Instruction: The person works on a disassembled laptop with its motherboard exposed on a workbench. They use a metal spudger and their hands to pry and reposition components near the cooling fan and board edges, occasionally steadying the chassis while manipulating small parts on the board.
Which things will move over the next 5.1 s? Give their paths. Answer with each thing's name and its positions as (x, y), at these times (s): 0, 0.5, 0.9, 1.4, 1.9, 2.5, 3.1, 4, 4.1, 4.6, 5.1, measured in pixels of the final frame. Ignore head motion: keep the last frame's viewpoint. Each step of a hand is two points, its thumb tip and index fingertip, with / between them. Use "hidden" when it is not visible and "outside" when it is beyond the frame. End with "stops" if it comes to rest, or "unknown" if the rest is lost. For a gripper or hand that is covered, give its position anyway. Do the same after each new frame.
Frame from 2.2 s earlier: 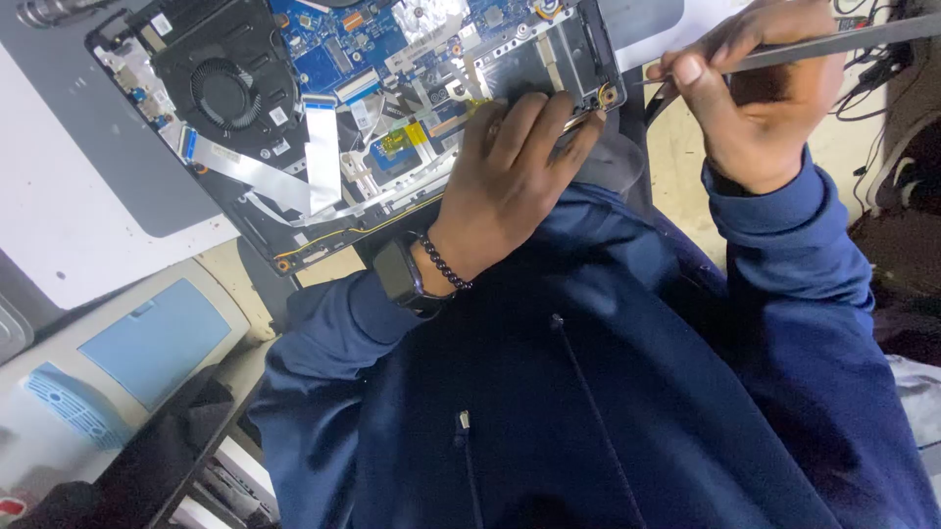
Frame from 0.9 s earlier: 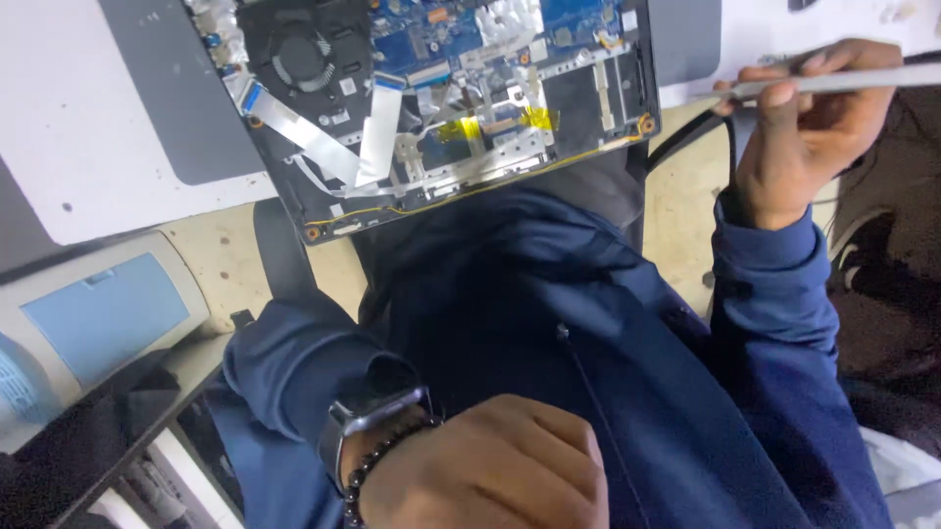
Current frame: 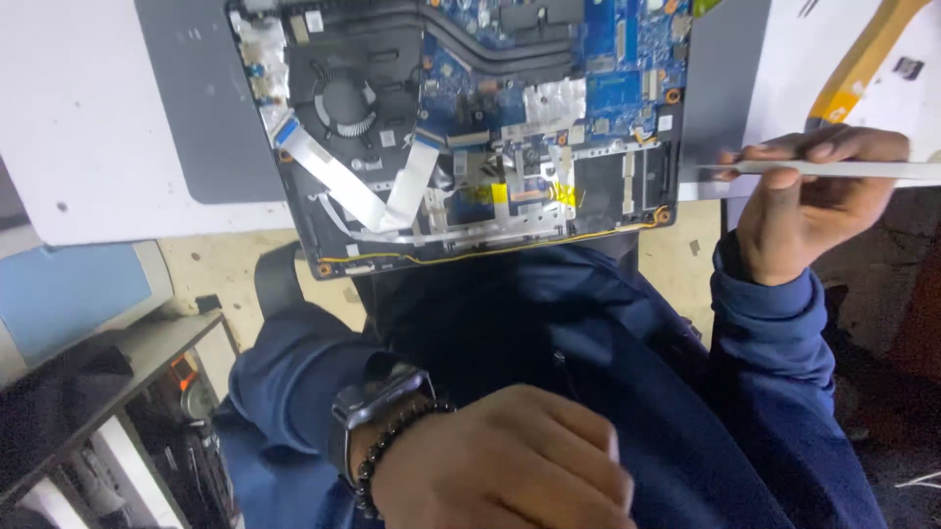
long flat metal tweezers (spudger-like tool): (838, 169) (819, 175) (799, 154) (774, 110) (780, 111) (778, 87) (805, 87) (800, 84) (799, 80) (793, 86) (807, 94)
left hand: outside/(550, 521) outside/(509, 495) (397, 482)/(376, 439) (305, 254)/(287, 261) (186, 211)/(184, 193) (270, 483)/(302, 442) outside outside outside outside (452, 449)/(569, 476)
right hand: (778, 170)/(826, 157) (770, 174)/(810, 167) (780, 154)/(813, 146) (800, 102)/(796, 98) (801, 95)/(788, 116) (806, 77)/(789, 86) (792, 72)/(810, 65) (780, 72)/(796, 75) (778, 68)/(800, 67) (776, 73)/(801, 72) (755, 86)/(789, 84)

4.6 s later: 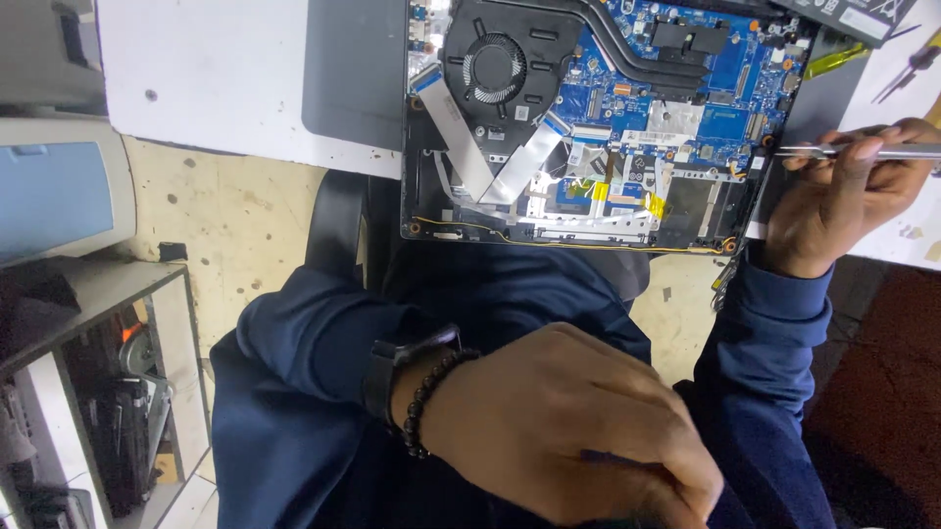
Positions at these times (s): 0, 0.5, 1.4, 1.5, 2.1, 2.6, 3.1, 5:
long flat metal tweezers (spudger-like tool): (879, 151) (898, 159) (894, 159) (876, 165) (871, 158) (919, 157) (923, 158) outside
left hand: (693, 515)/(694, 511) (551, 417)/(707, 447) (459, 148)/(437, 107) (455, 151)/(439, 115) (452, 144)/(430, 87) (459, 145)/(444, 86) (467, 129)/(457, 72) unknown
right hand: (871, 137)/(886, 142) (857, 143)/(880, 148) (848, 140)/(872, 152) (856, 141)/(876, 153) (859, 139)/(880, 148) (859, 139)/(874, 150) (862, 140)/(876, 151) (913, 166)/(929, 149)

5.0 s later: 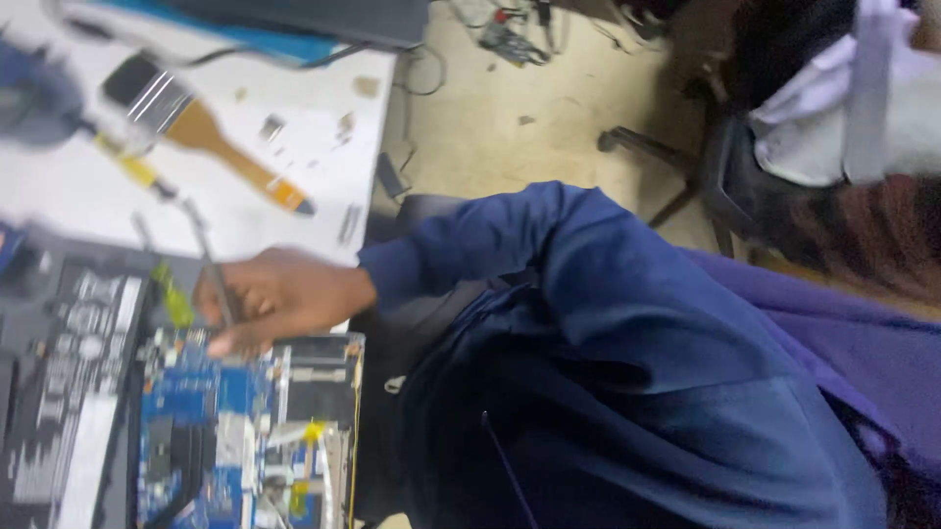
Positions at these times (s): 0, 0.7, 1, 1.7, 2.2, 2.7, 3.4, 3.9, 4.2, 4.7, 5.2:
long flat metal tweezers (spudger-like tool): (213, 272) (247, 309) (284, 242) (249, 290) (276, 271) (271, 278) (251, 297) (254, 288) (259, 285) (312, 276) (308, 368)
right hand: (217, 348)/(208, 317) (256, 385)/(257, 358) (275, 273)/(285, 254) (239, 308)/(229, 279) (265, 284)/(253, 254) (262, 293)/(250, 265) (240, 314)/(242, 296) (250, 320)/(249, 270) (254, 316)/(254, 264) (321, 288)/(319, 275) (348, 425)/(326, 403)

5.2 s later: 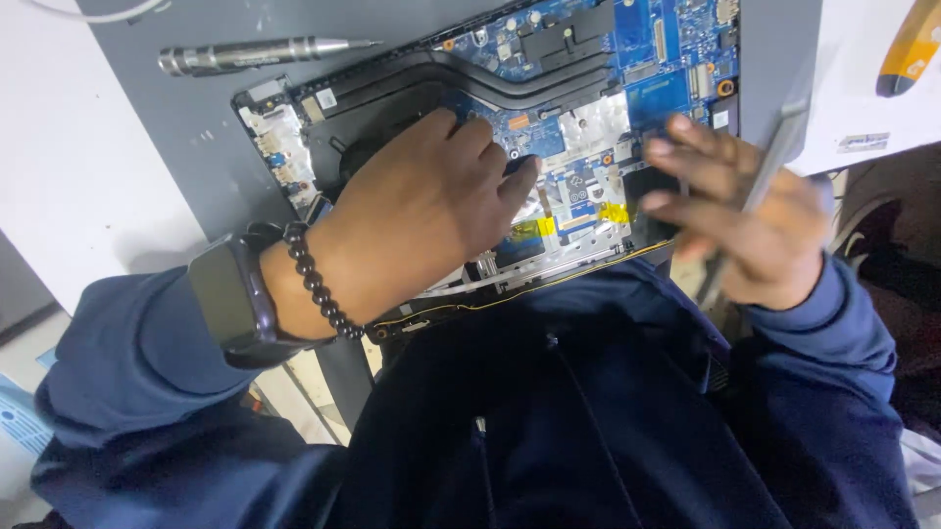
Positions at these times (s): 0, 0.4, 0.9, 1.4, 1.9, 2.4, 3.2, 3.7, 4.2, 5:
long flat metal tweezers (spudger-like tool): (754, 198) (659, 179) (645, 179) (680, 166) (672, 172) (672, 170) (672, 179) (668, 174) (670, 180) (682, 175)
left hand: (480, 183)/(521, 156) (483, 178)/(491, 175) (539, 248)/(554, 158) (549, 231)/(538, 163) (573, 210)/(543, 170) (529, 205)/(555, 152) (437, 169)/(420, 96) (406, 137)/(387, 112) (369, 85)/(347, 75) (218, 105)/(214, 110)
right hand: (672, 265)/(674, 222) (581, 262)/(611, 191) (576, 275)/(604, 188) (608, 257)/(646, 187) (602, 258)/(636, 195) (604, 254)/(639, 203) (602, 247)/(635, 201) (602, 264)/(628, 192) (601, 259)/(629, 195) (617, 253)/(643, 196)

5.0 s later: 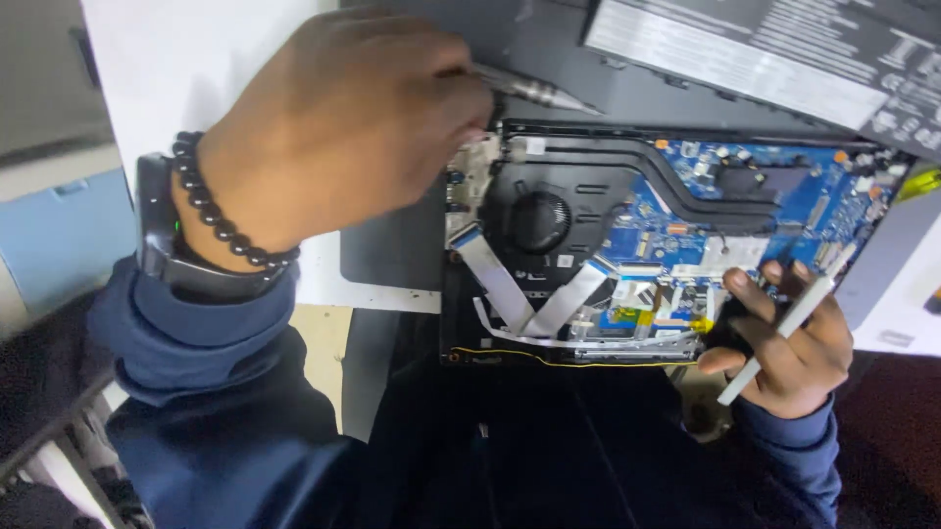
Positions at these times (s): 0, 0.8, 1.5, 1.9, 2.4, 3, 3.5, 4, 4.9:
left hand: (450, 114)/(448, 119) (422, 110)/(413, 154) (432, 106)/(423, 142) (462, 151)/(441, 126) (469, 191)/(446, 127) (457, 185)/(441, 129) (464, 197)/(442, 140) (469, 185)/(453, 130) (474, 188)/(474, 129)
right hand: (705, 367)/(734, 322) (716, 351)/(732, 321) (718, 347)/(730, 313) (702, 355)/(728, 320) (701, 357)/(736, 327) (707, 362)/(730, 323) stops

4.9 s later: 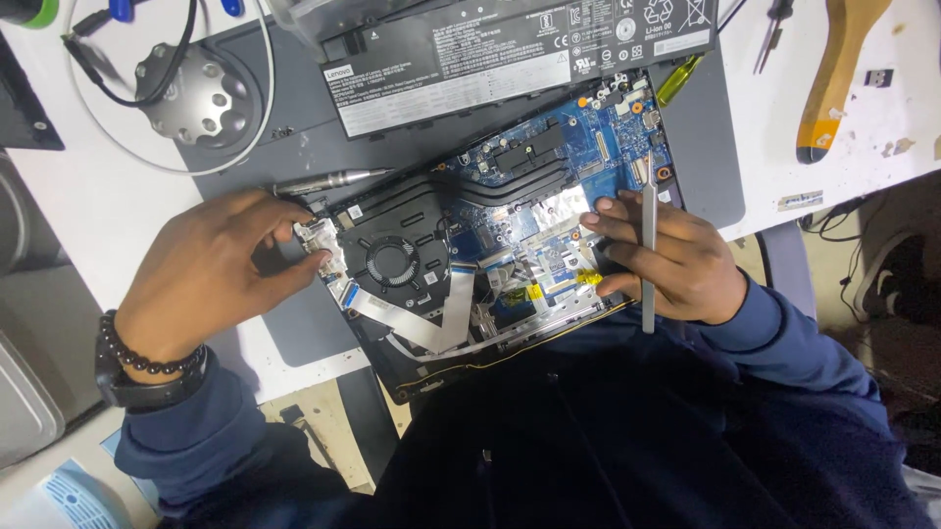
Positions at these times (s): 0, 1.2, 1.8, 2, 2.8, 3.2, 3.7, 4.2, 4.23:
long flat metal tweezers (spudger-like tool): (648, 247) (729, 239) (731, 236) stops
left hand: (323, 261)/(306, 224) (323, 264)/(306, 228) (320, 260)/(308, 225) (322, 263)/(305, 229) (309, 248)/(307, 227) (317, 241)/(304, 224) (325, 244)/(309, 223) (318, 239)/(318, 225) (318, 237)/(318, 224)
right hand: (596, 300)/(603, 258) (686, 251)/(682, 251) (690, 248)/(671, 242) (691, 244)/(674, 245) stops

